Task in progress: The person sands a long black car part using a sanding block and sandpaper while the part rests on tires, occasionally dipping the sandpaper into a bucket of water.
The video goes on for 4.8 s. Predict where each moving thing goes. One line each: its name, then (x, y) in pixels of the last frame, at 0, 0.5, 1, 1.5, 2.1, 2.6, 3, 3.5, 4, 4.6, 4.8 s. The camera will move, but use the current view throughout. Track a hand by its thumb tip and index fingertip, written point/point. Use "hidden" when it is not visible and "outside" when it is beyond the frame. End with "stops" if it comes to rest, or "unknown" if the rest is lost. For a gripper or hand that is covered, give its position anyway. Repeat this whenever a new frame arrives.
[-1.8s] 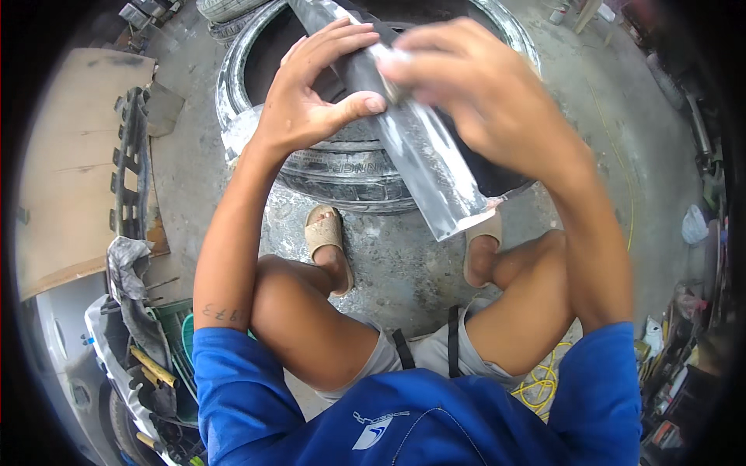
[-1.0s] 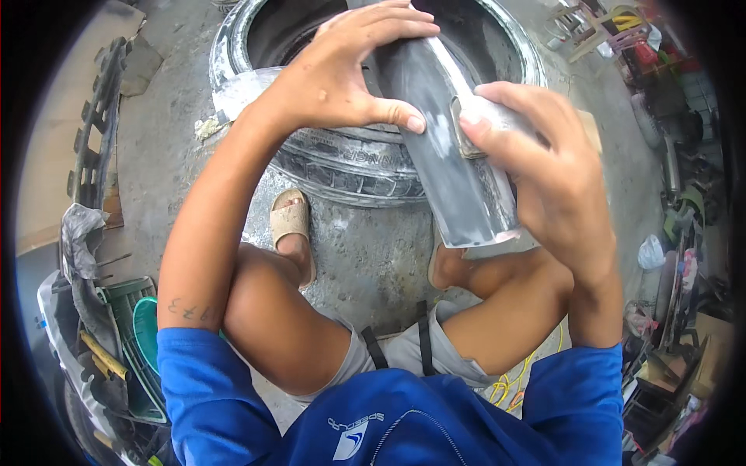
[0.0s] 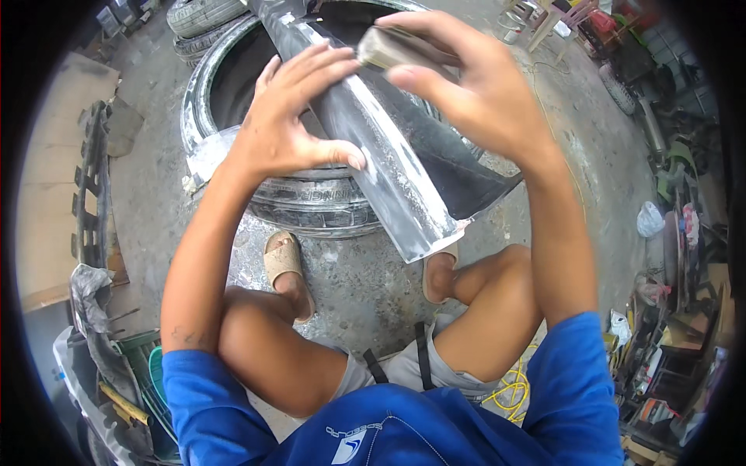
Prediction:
long black car part: (326, 79) (335, 96) (317, 82) (309, 64) (325, 70) (330, 58) (333, 60) (349, 100) (348, 90) (309, 64) (325, 62)
wooden sanding block: (408, 52) (361, 76) (337, 65) (342, 73) (415, 177) (476, 163) (523, 154) (469, 221) (390, 82) (369, 76) (384, 67)
small worn gray sandpaper piece: (382, 49) (333, 72) (315, 58) (319, 63) (389, 164) (449, 147) (497, 136) (447, 197) (362, 69) (343, 65) (345, 38)
left hand: (362, 178)/(360, 69) (356, 159)/(320, 35) (350, 163)/(294, 42) (348, 164)/(291, 47) (351, 164)/(287, 47) (384, 209)/(379, 104) (369, 129)/(373, 92) (355, 83)/(364, 61) (343, 65)/(335, 35) (321, 85)/(291, 44) (332, 85)/(302, 44)
right hand: (398, 75)/(389, 35) (360, 110)/(349, 80) (336, 86)/(325, 59) (336, 96)/(318, 70) (398, 177)/(368, 144) (445, 6)/outside (506, 168)/(505, 119) (440, 211)/(440, 165) (374, 95)/(390, 74) (343, 84)/(356, 64) (339, 53)/(351, 41)

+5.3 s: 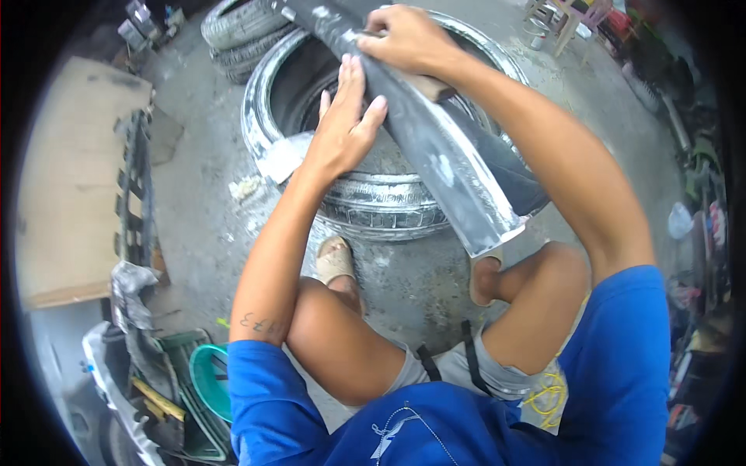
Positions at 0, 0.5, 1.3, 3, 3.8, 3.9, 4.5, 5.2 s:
long black car part: (379, 79) (380, 79) (382, 63) (372, 71) (319, 106) (339, 100) (250, 112) (250, 112)
wooden sanding block: (420, 79) (518, 129) (541, 132) (448, 70) (422, 64) (435, 63) (503, 63) (404, 105)
small worn gray sandpaper piece: (373, 37) (509, 79) (517, 79) (420, 52) (400, 59) (383, 31) (473, 49) (369, 109)
left hand: (382, 101)/(352, 59) (367, 60)/(366, 46) (407, 110)/(394, 82) (490, 234)/(492, 163) (489, 243)/(500, 188) (502, 246)/(515, 192) (474, 111)/(448, 93) (374, 129)/(355, 126)
right hand: (369, 41)/(379, 35) (529, 76)/(499, 69) (542, 69)/(494, 63) (419, 67)/(403, 21) (384, 66)/(361, 28) (385, 49)/(370, 14) (475, 61)/(487, 8) (394, 145)/(360, 62)

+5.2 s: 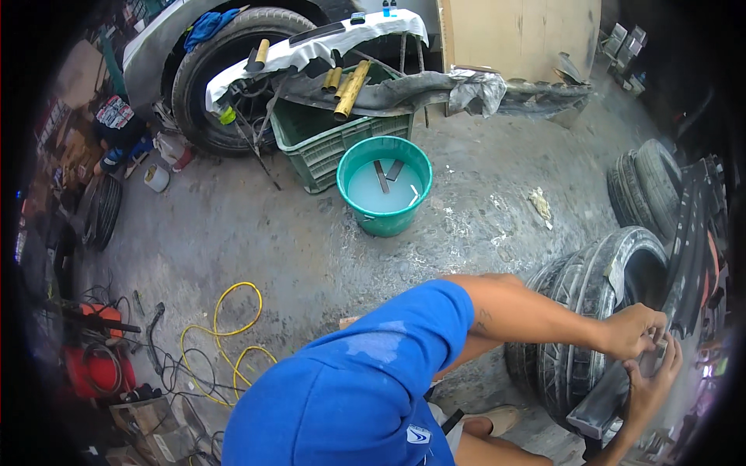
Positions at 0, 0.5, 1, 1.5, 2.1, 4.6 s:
small worn gray sandpaper piece: (655, 344) (456, 119) (321, 84) (333, 80) (322, 82) (331, 88)
yellow-backed black sandpaper sheet: (352, 90) (352, 90) (352, 90) (352, 90) (352, 90) (397, 123)
left hand: (648, 349)/(651, 339) (453, 137)/(450, 134) (317, 91)/(316, 93) (332, 89)/(326, 83) (325, 93)/(313, 86) (405, 159)/(394, 148)
right hand: (634, 359)/(672, 334) (649, 396)/(678, 392) (565, 414)/(576, 410) (495, 393)/(495, 386) (487, 392)/(490, 385) (641, 403)/(657, 409)

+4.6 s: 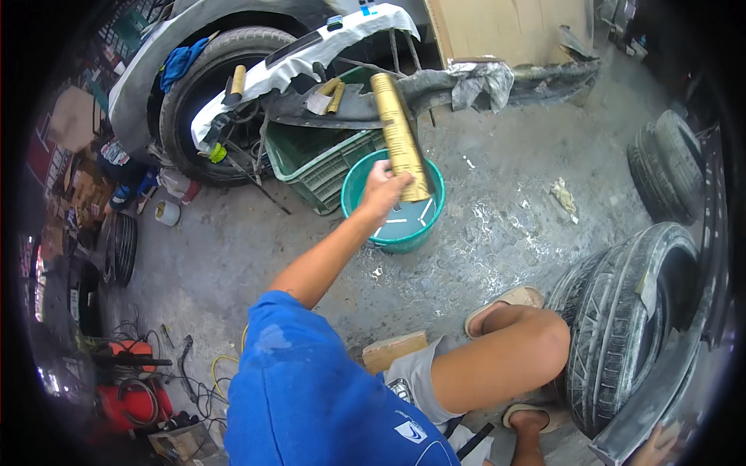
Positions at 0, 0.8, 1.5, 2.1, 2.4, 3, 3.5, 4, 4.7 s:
wooden sanding block: hidden (634, 401) (612, 408) (615, 394) (615, 387) (587, 363) (575, 367) (596, 370) (593, 384)
yellow-backed black sandpaper sheet: (400, 136) (662, 320) (648, 347) (660, 335) (645, 346) (613, 320) (611, 321) (623, 323) (614, 325)
left hand: (415, 176)/(401, 163) (618, 362)/(633, 323) (606, 374)/(620, 342) (600, 368)/(636, 319) (596, 360)/(627, 319) (371, 161)/(371, 153) (579, 350)/(601, 332) (585, 335)/(613, 297) (575, 318)/(587, 297)
right hand: (665, 419)/(679, 424) (642, 381)/(667, 349) (616, 393)/(641, 364) (607, 382)/(636, 359) (612, 376)/(636, 357) (577, 372)/(607, 344) (567, 378)/(596, 350) (586, 378)/(617, 350) (586, 389)/(612, 361)

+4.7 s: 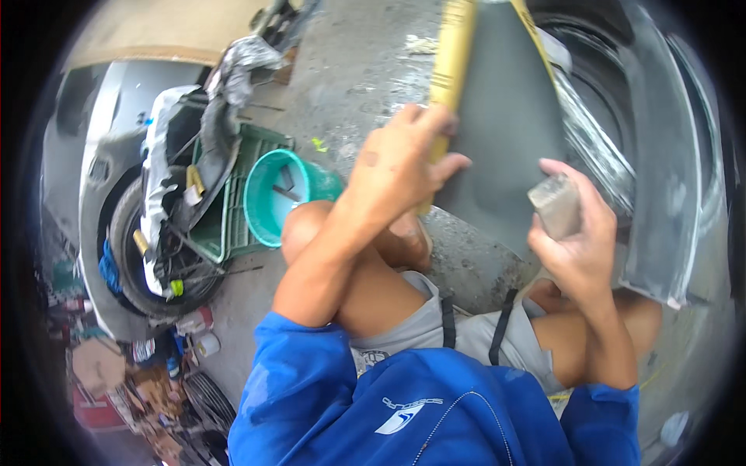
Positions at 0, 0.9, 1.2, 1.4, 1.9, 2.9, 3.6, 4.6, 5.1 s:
wooden sanding block: (556, 206) (547, 208) (574, 140) (606, 152) (600, 143) stops
yellow-backed black sandpaper sheet: (495, 128) (470, 125) (369, 78) (389, 74) (428, 79) (426, 80) (395, 105) (398, 133) (414, 123)
left hand: (458, 159)/(443, 129) (398, 132)/(381, 88) (361, 112)/(345, 74) (369, 109)/(358, 70) (411, 121)/(404, 77) (373, 151)/(341, 103) (319, 161)/(273, 115) (338, 174)/(308, 115) (348, 169)/(319, 123)
right hand: (546, 222)/(549, 165) (532, 221)/(547, 166) (548, 136)/(584, 82) (563, 111)/(572, 67) (513, 138)/(541, 80) (453, 155)/(485, 127) (488, 136)/(482, 89) (498, 147)/(489, 71) (509, 140)/(499, 84)

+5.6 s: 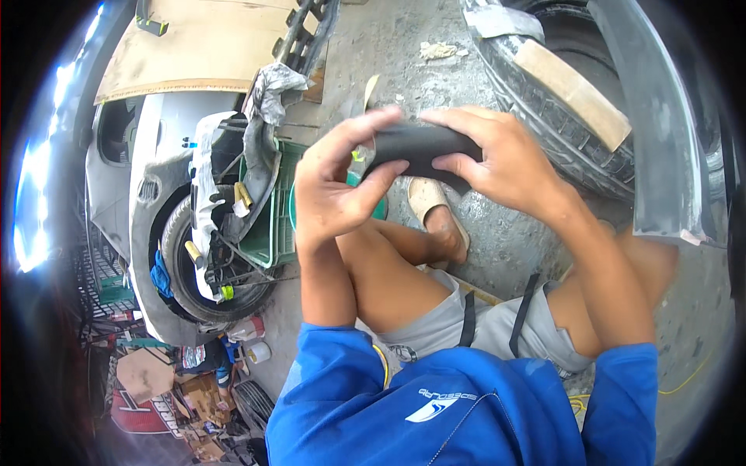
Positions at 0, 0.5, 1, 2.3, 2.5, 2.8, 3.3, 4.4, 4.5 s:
yellow-backed black sandpaper sheet: (417, 149) (479, 169) (500, 163) (529, 211) (534, 206) (526, 202) (515, 194) (513, 198) (515, 203)
left hand: (396, 167)/(377, 105) (364, 83)/(447, 95) (447, 129)/(432, 83) (501, 155)/(493, 128) (499, 155)/(497, 129) (489, 148)/(485, 123) (486, 139)/(483, 122) (495, 153)/(490, 147) (495, 155)/(490, 149)
right hand: (444, 163)/(431, 112) (515, 171)/(507, 131) (535, 156)/(529, 128) (582, 191)/(580, 191) (579, 206)/(581, 203) (563, 213)/(567, 209) (556, 214)/(559, 207) (571, 205)/(573, 199) (570, 206)/(573, 201)

